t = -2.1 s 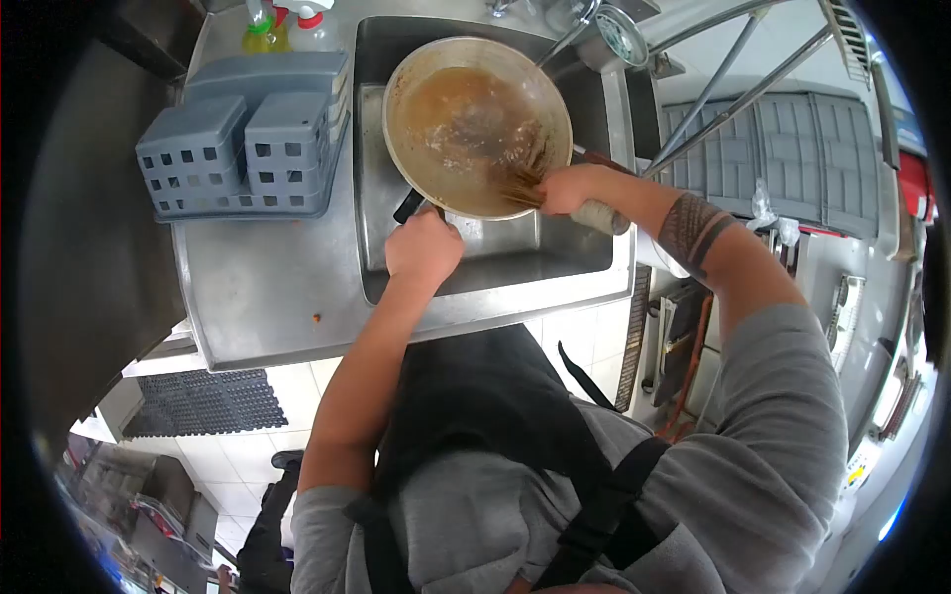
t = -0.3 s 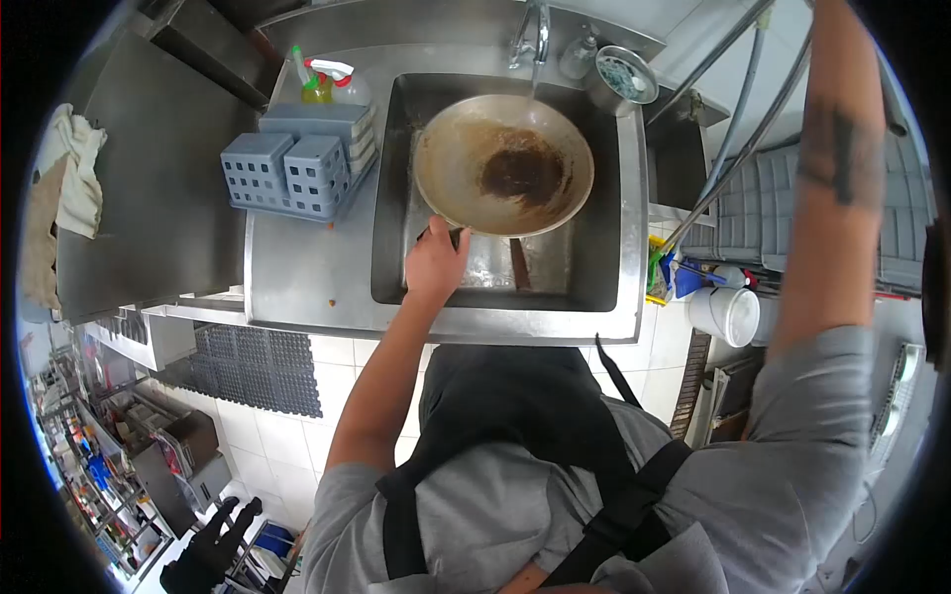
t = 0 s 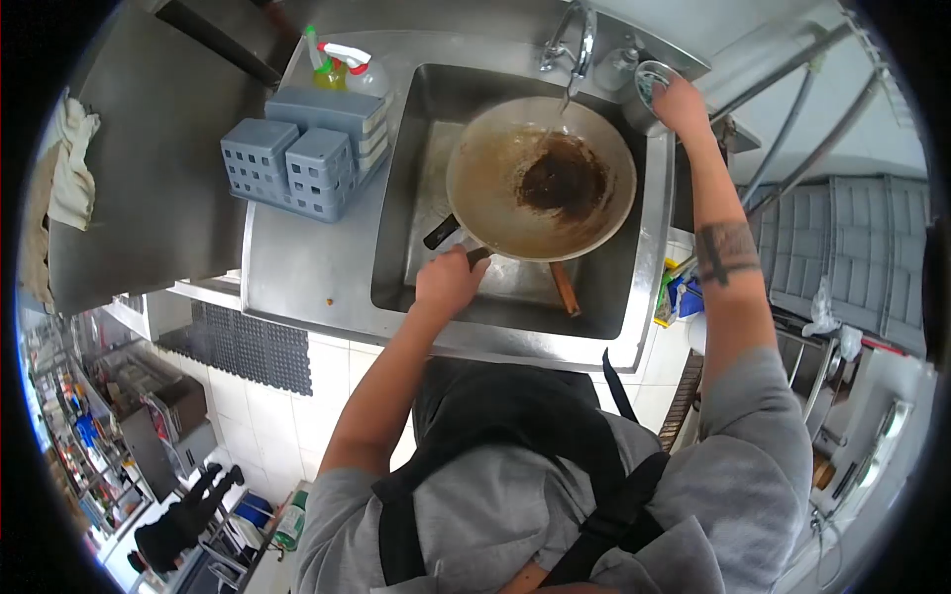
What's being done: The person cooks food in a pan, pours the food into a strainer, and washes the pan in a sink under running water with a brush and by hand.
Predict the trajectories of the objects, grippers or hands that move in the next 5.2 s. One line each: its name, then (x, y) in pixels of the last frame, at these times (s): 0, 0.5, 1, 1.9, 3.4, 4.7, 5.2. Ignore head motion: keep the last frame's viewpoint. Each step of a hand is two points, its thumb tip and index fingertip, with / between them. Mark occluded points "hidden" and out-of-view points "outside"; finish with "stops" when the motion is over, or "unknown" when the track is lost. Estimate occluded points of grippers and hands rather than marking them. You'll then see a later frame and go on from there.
large metal wok with black handle: (541, 180) (541, 179) (519, 175) (518, 170) (523, 178) (548, 236) (535, 169)
blue-green cleaning cloth: (652, 82) (653, 91) (546, 207) (476, 131) (526, 237) (641, 193) (649, 86)
left hand: (485, 263)/(459, 263) (487, 256)/(466, 261) (479, 251)/(460, 262) (478, 246)/(459, 256) (477, 240)/(460, 250) (601, 116)/(570, 100) (481, 189)/(466, 189)
right hand: (653, 83)/(662, 79) (656, 88)/(662, 72) (510, 237)/(508, 230) (475, 146)/(473, 130) (527, 245)/(518, 238) (653, 185)/(655, 196) (659, 100)/(666, 104)

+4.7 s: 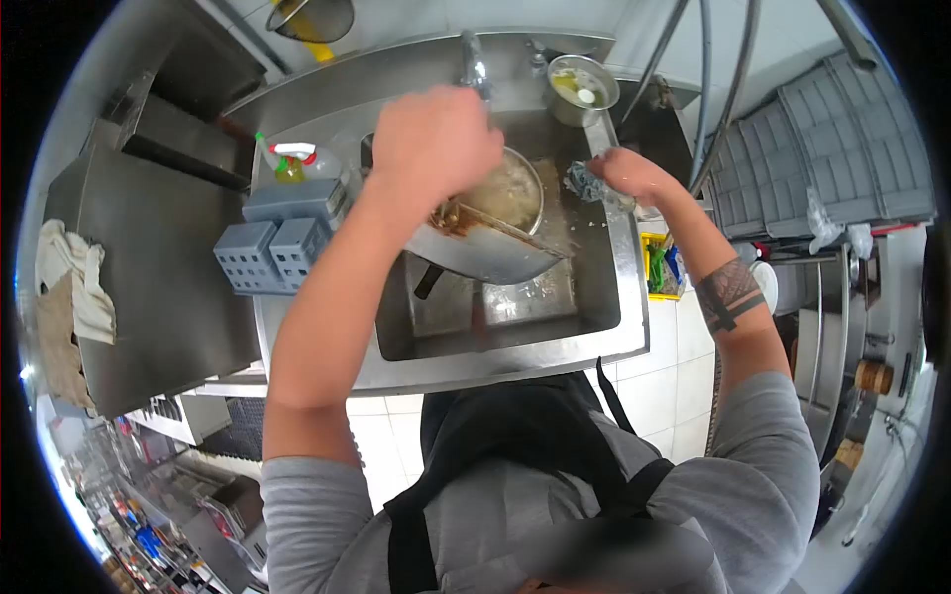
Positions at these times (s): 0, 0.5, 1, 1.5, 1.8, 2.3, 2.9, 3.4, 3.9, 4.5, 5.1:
large metal wok with black handle: (483, 248) (470, 196) (467, 201) (469, 202) (465, 206) (448, 205) (459, 202) (462, 199) (453, 199) (456, 198) (447, 196)
blue-green cleaning cloth: (585, 181) (566, 79) (575, 87) stops
dark scouring pad: hidden hidden hidden (552, 125) (509, 194) (486, 211) (471, 211) (488, 212) (487, 212) (478, 215) (509, 195)
left hand: (488, 132)/(462, 129) (430, 229)/(417, 233) (452, 286)/(434, 283) (470, 278)/(455, 274) (472, 276)/(463, 274) (476, 268)/(466, 270) (471, 269)/(463, 273) (473, 268)/(465, 271) (473, 263)/(465, 264) stops
right hand: (587, 169)/(597, 178) (578, 90)/(587, 90) (604, 100)/(591, 90) (559, 129)/(560, 120) (511, 188)/(507, 184) (481, 232)/(485, 211) (456, 229)/(468, 213) (478, 229)/(479, 208) (493, 219)/(499, 219) (498, 226)/(490, 218) (510, 203)/(515, 206)

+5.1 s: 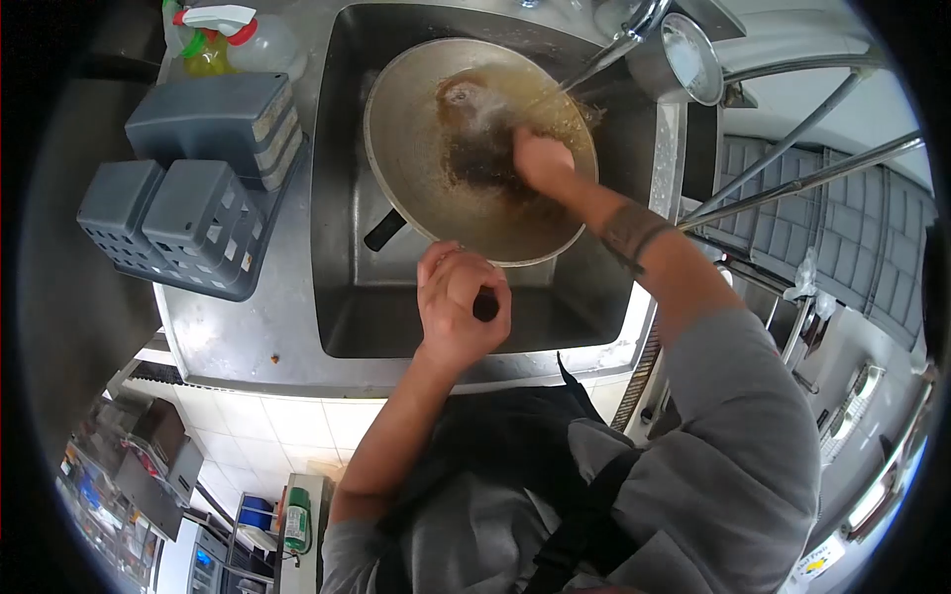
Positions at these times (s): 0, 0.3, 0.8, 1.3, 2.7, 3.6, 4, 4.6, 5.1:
dark scouring pad: (528, 141) (556, 128) (542, 178) (478, 108) (450, 146) (451, 166) (459, 172) (427, 83) (443, 76)
left hand: (495, 271)/(493, 281) (507, 277)/(508, 284) (498, 278)/(495, 286) (491, 274)/(488, 283) (470, 267)/(469, 267) (506, 248)/(513, 242) (491, 250)/(495, 243) (487, 250)/(487, 249) (483, 251)/(483, 245)
right hand: (528, 152)/(529, 156) (551, 145)/(553, 145) (547, 195)/(544, 190) (481, 118)/(481, 109) (454, 155)/(453, 138) (468, 166)/(463, 150) (465, 201)/(458, 186) (450, 89)/(443, 78) (449, 86)/(458, 63)

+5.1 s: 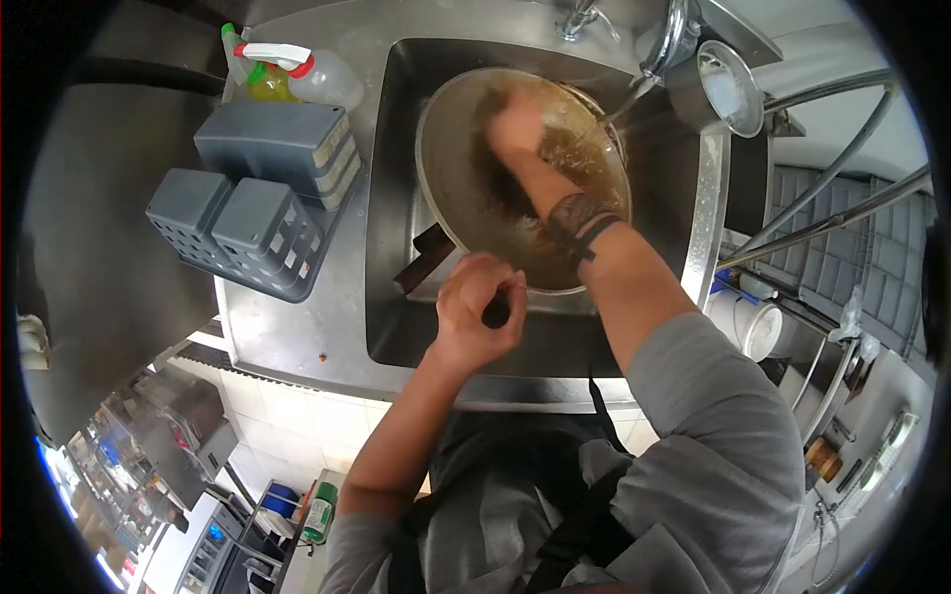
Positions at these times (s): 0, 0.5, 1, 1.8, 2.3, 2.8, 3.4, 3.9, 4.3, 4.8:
large metal wok with black handle: (522, 180) (523, 186) (517, 187) (512, 194) (516, 203) (527, 202) (539, 196) (539, 192) (553, 193) (557, 193)
dark scouring pad: (495, 107) (455, 209) (535, 253) (600, 237) (574, 262) (603, 214) (562, 274) (609, 228) (600, 236) (601, 236)
left hand: (515, 280)/(513, 275) (518, 279)/(513, 277) (516, 282)/(513, 286) (513, 279)/(509, 282) (517, 285)/(517, 286) (528, 294)/(531, 295) (524, 286)/(527, 286) (527, 283)/(525, 287) (538, 287)/(537, 292) (539, 290)/(539, 293)
right hand: (501, 116)/(509, 95) (461, 209)/(448, 195) (540, 260)/(527, 242) (588, 242)/(585, 229) (582, 267)/(582, 259) (601, 241)/(600, 225) (579, 277)/(569, 279) (601, 242)/(597, 227) (595, 269)/(589, 263) (609, 256)/(598, 237)

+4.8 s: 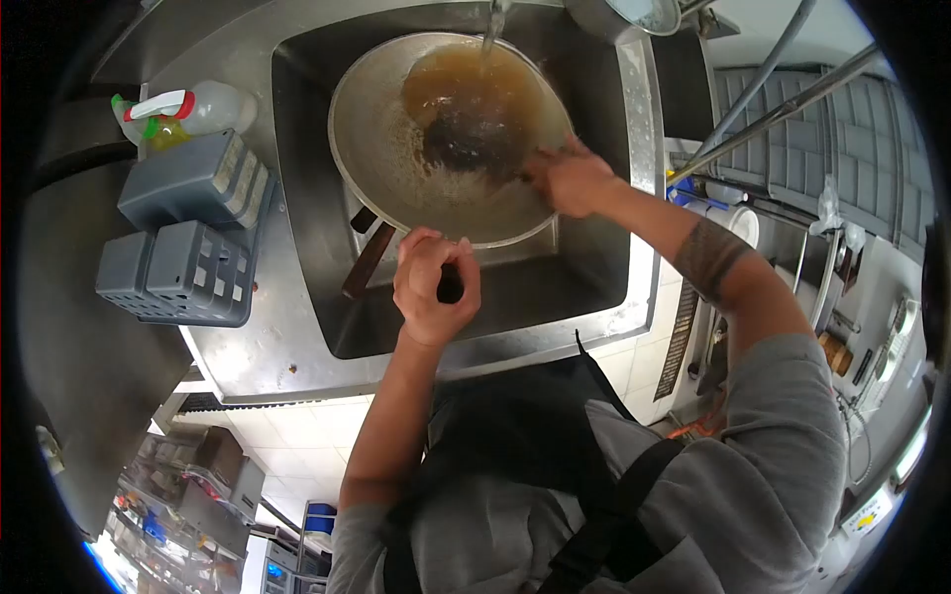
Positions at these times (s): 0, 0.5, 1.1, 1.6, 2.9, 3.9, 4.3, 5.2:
large metal wok with black handle: (452, 140) (448, 143) (455, 117) (472, 112) (471, 112) (466, 116) (469, 106) (480, 111)
dark scouring pad: (532, 172) (482, 181) (420, 145) (414, 174) (391, 153) (411, 143) (459, 152) (454, 163)
left hand: (462, 245)/(458, 248) (427, 220)/(421, 228) (436, 179)/(422, 191) (441, 182)/(427, 190) (388, 154)/(403, 138) (400, 195)/(425, 176) (474, 203)/(499, 177) (464, 216)/(479, 199)
right hand: (545, 191)/(530, 174) (483, 199)/(470, 186) (417, 153)/(417, 129) (406, 198)/(403, 172) (395, 187)/(388, 157) (418, 166)/(421, 134) (453, 170)/(454, 155) (455, 179)/(455, 169)

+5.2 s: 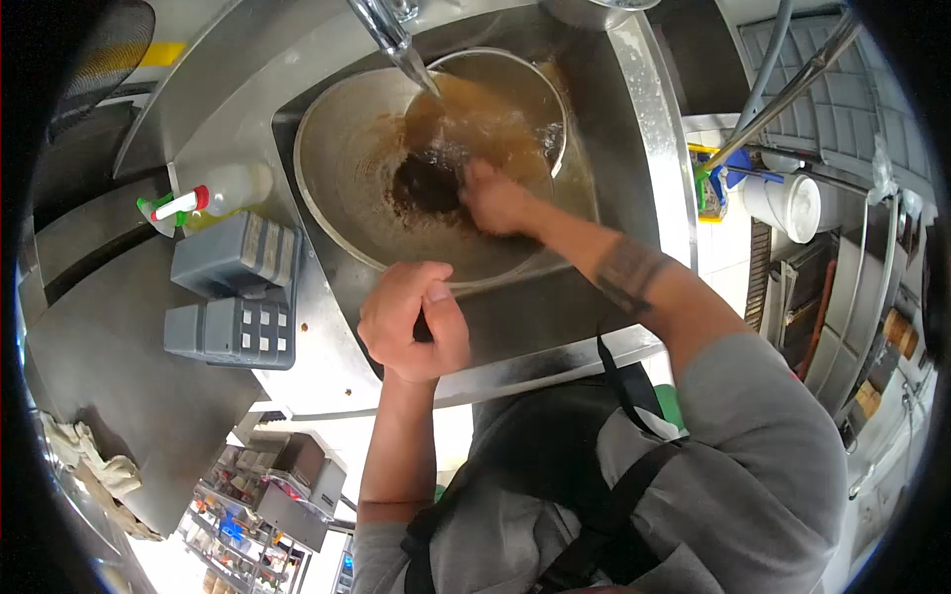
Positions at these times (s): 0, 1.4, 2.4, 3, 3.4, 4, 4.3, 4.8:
large metal wok with black handle: (425, 178) (404, 176) (405, 182) (400, 178) (418, 175) (422, 175) (409, 178) (419, 184)
dark scouring pad: (468, 190) (469, 202) (434, 162) (464, 186) (441, 178) (449, 183) (448, 216) (412, 167)
left hand: (426, 288)/(439, 268) (390, 278)/(398, 268) (371, 271)/(379, 264) (390, 236)/(402, 226) (410, 267)/(426, 252) (389, 279)/(399, 268) (395, 273)/(412, 261) (411, 292)/(418, 284)
right hand: (470, 208)/(473, 194) (469, 215)/(463, 192) (435, 177)/(441, 168) (465, 199)/(460, 173) (450, 192)/(445, 160) (451, 201)/(444, 170) (450, 227)/(439, 195) (417, 182)/(408, 155)

